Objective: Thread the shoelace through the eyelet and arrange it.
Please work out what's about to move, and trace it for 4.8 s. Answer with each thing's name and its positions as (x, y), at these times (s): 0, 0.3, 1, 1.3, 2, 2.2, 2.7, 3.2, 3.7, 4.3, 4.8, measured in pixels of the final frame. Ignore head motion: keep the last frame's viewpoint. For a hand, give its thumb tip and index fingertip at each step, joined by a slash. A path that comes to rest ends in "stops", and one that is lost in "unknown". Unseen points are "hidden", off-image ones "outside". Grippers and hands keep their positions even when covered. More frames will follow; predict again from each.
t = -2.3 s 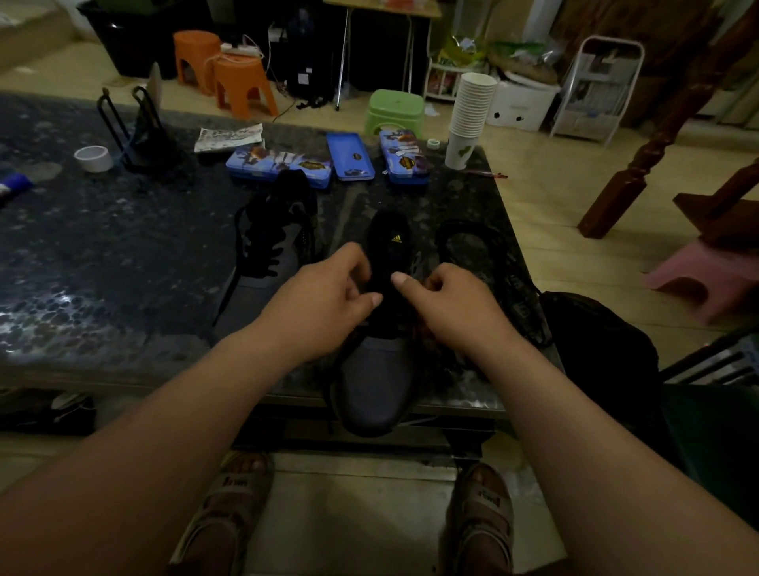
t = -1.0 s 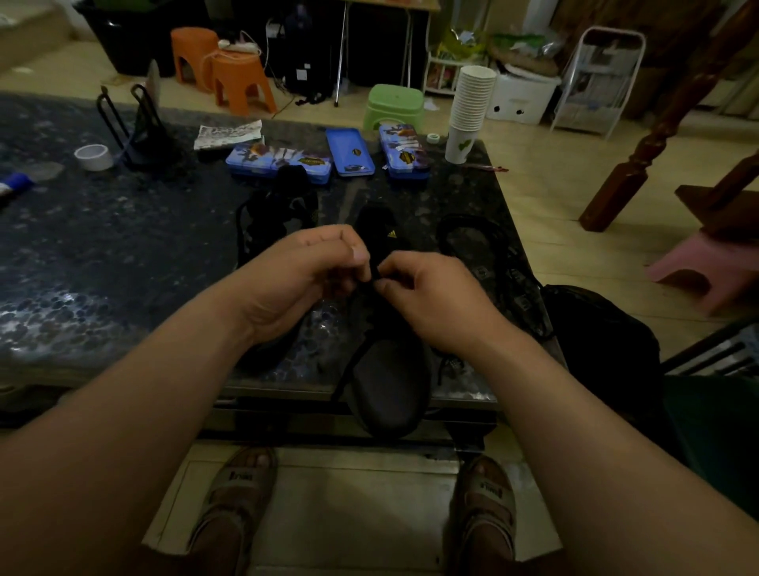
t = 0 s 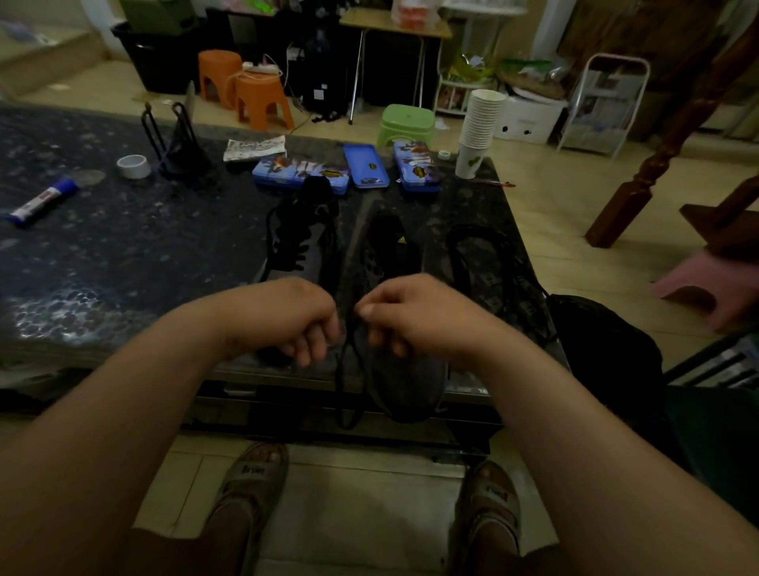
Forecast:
gray and black sneaker with yellow logo: (397, 338) (399, 322) (385, 312) (386, 313) (388, 313) (388, 313) (391, 317) (394, 318) (389, 318) (399, 313) (405, 309)
black shoelace: (351, 330) (397, 296) (391, 282) (398, 284) (428, 239) (427, 253) (395, 307) (403, 308) (402, 306) (401, 278) (398, 247)
left hand: (337, 311)/(334, 341) (393, 290)/(361, 294) (380, 299)/(355, 284) (381, 304)/(355, 292) (391, 238)/(388, 255) (396, 212)/(392, 243) (396, 283)/(399, 277) (399, 291)/(414, 282) (407, 300)/(400, 297) (396, 253)/(379, 261) (357, 201)/(343, 232)
right hand: (365, 303)/(359, 313) (415, 274)/(394, 270) (396, 282)/(388, 282) (390, 261)/(408, 268) (443, 217)/(433, 196) (446, 248)/(432, 265) (407, 252)/(425, 279) (419, 265)/(429, 279) (420, 265)/(437, 279) (431, 259)/(447, 277) (429, 251)/(432, 265)

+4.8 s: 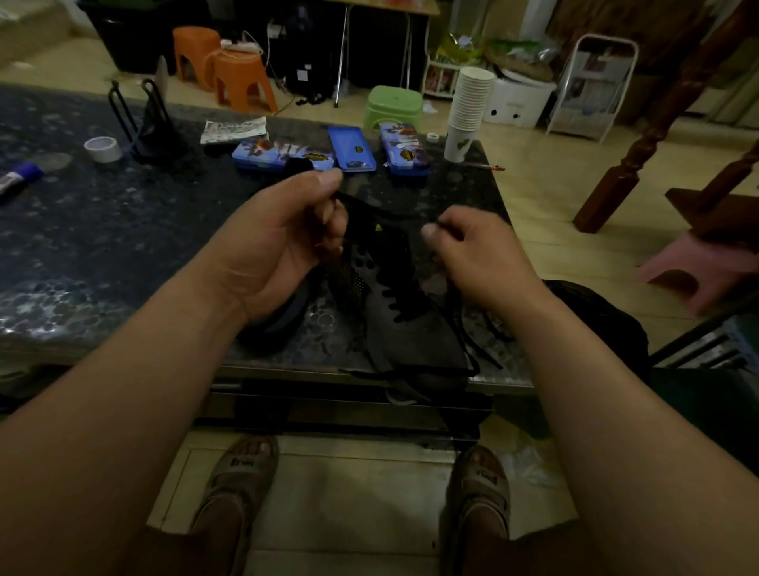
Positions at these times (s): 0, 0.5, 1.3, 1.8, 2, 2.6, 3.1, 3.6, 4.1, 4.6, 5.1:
black shoelace: (385, 232) (396, 286) (393, 281) (392, 275) (391, 280) (426, 292) (392, 281) (384, 281) (392, 282) (388, 283) (374, 269)
left hand: (340, 182)/(325, 216) (328, 242)/(309, 259) (356, 262)/(345, 239) (376, 260)/(374, 257) (375, 278)/(368, 274) (380, 294)/(355, 297) (373, 272)/(382, 278) (378, 285)/(381, 272) (385, 271)/(383, 275) (380, 273)/(383, 271) (371, 253)/(364, 263)
right hand: (418, 236)/(421, 251) (431, 296)/(440, 301) (428, 280)/(431, 276) (403, 275)/(390, 250) (401, 267)/(391, 260) (471, 305)/(469, 310) (398, 256)/(399, 263) (395, 283)/(391, 281) (409, 282)/(396, 272) (397, 290)/(392, 272) (390, 269)/(415, 268)

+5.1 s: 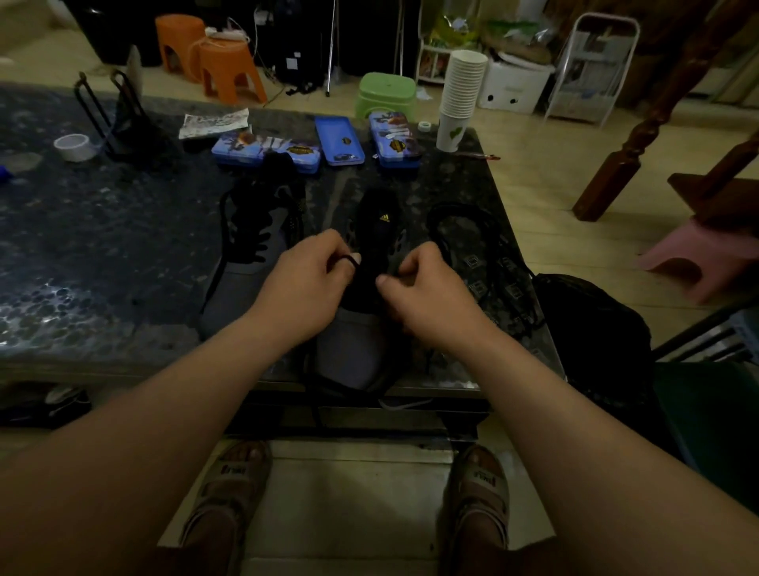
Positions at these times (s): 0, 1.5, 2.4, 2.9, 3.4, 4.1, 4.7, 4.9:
gray and black sneaker with yellow logo: (365, 299) (372, 313) (378, 303) (381, 308) stops
black shoelace: (358, 273) (364, 300) (342, 280) (358, 296) (388, 300) (381, 295) (369, 298) (378, 297)
left hand: (354, 256)/(346, 266) (357, 293)/(339, 305) (320, 240)/(326, 254) (353, 292)/(334, 305) (375, 291)/(374, 258) (371, 286)/(366, 279) (334, 279)/(336, 276) (350, 282)/(348, 273)
right hand: (375, 272)/(402, 271) (391, 262)/(413, 290) (412, 257)/(421, 285) (406, 258)/(418, 285) (397, 300)/(411, 309) (400, 300)/(388, 289) (386, 296)/(389, 299) (406, 289)/(404, 288)

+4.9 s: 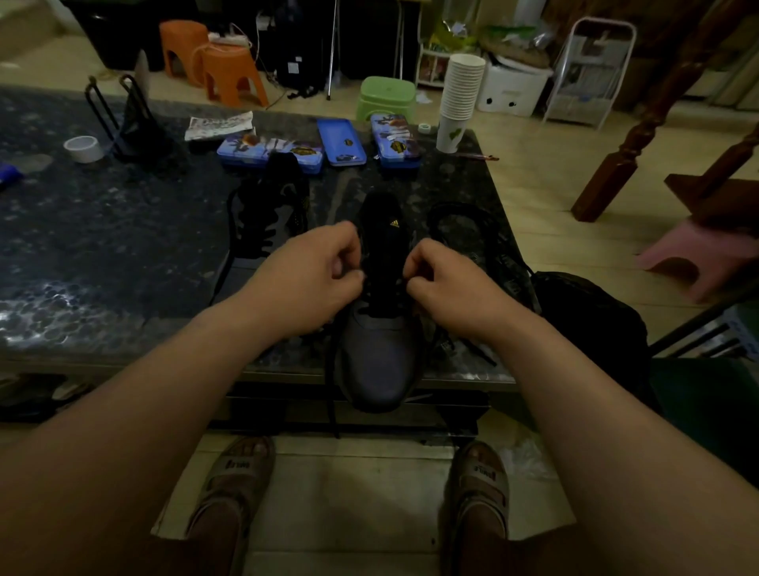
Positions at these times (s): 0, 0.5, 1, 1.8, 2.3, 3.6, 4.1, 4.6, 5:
black shoelace: (381, 290) (391, 290) (384, 287) (390, 304) (391, 301) (397, 289) (389, 279) (392, 288) (384, 298)
left hand: (354, 275)/(351, 266) (393, 269)/(370, 286) (362, 227)/(353, 215) (401, 294)/(374, 305) (394, 286)/(383, 305) (400, 289)/(397, 289) (387, 280)/(380, 274) (383, 258)/(379, 225) (380, 254)/(364, 228)
right hand: (408, 282)/(405, 281) (430, 282)/(416, 277) (414, 278)/(406, 273) (388, 253)/(411, 272) (410, 280)/(413, 286) (423, 260)/(414, 282) (401, 265)/(408, 251) (403, 283)/(405, 283) (387, 300)/(402, 295)

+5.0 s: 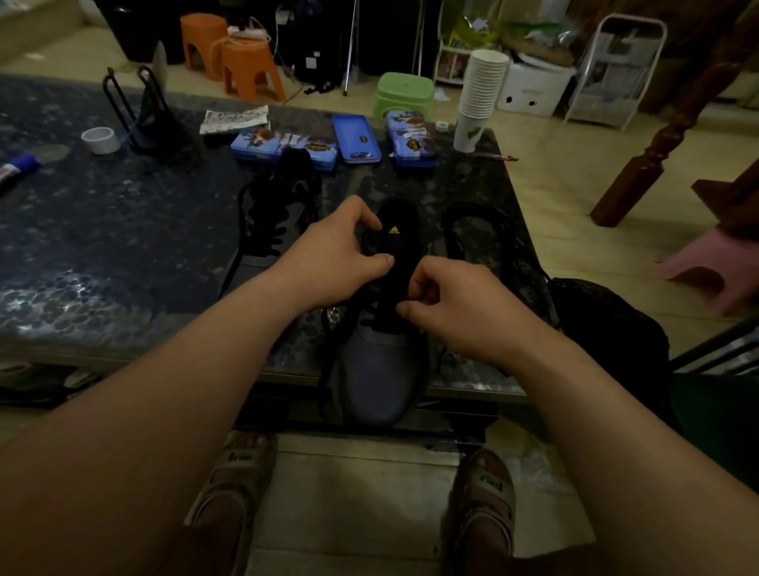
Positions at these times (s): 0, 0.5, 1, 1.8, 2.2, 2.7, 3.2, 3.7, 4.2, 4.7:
black shoelace: (394, 303) (396, 298) (415, 278) (442, 224) (501, 241) (404, 318) (392, 306) (403, 305) (397, 309) (375, 257)
left hand: (392, 257)/(376, 229) (389, 257)/(374, 230) (386, 262)/(370, 230) (411, 225)/(406, 237) (405, 183)/(417, 134) (380, 329)/(387, 339) (391, 308)/(389, 290) (398, 307)/(397, 310) (389, 315)/(391, 305) (353, 203)/(365, 214)
right hand: (397, 305)/(413, 301) (399, 291)/(401, 290) (431, 230)/(425, 263) (445, 244)/(437, 240) (463, 216)/(448, 234) (455, 286)/(465, 269) (407, 259)/(429, 283) (422, 266)/(425, 284) (402, 302)/(422, 318) (473, 215)/(456, 219)

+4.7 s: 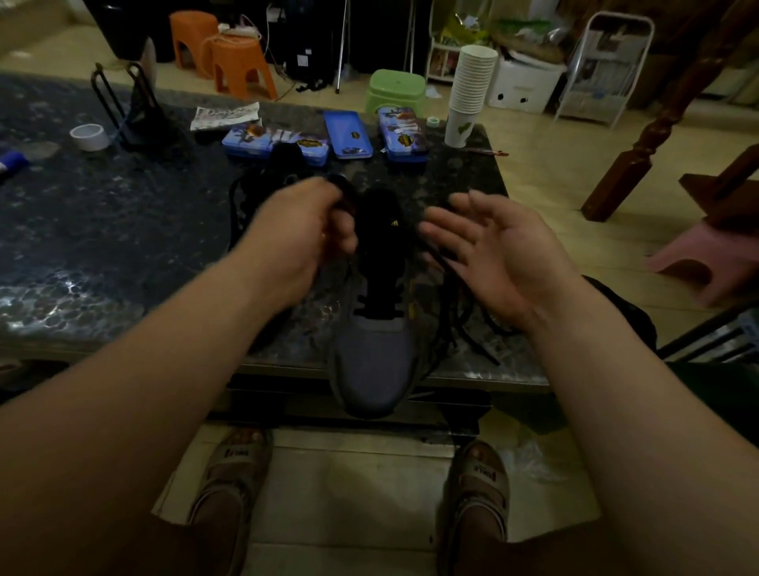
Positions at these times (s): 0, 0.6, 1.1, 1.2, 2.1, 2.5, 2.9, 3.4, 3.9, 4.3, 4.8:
gray and black sneaker with yellow logo: (378, 303) (380, 303) (386, 300) (384, 301) (381, 288) stops
black shoelace: (365, 247) (387, 289) (390, 288) (386, 289) (384, 284) (388, 304) (389, 293) (389, 293) (391, 292) (391, 322) (433, 315)
left hand: (343, 194)/(354, 205) (383, 269)/(363, 262) (378, 290)/(351, 277) (378, 316)/(344, 298) (382, 320)/(344, 306) (380, 320)/(343, 313) (378, 317)/(344, 306) stops
right hand: (461, 205)/(444, 209) (391, 285)/(405, 310) (403, 284)/(402, 310) (394, 280)/(403, 311) (398, 274)/(404, 306) (396, 322)/(415, 329) (387, 278)/(406, 297) (394, 277)/(409, 292) (398, 282)/(413, 300) (395, 337)/(420, 360) (465, 285)/(487, 304)

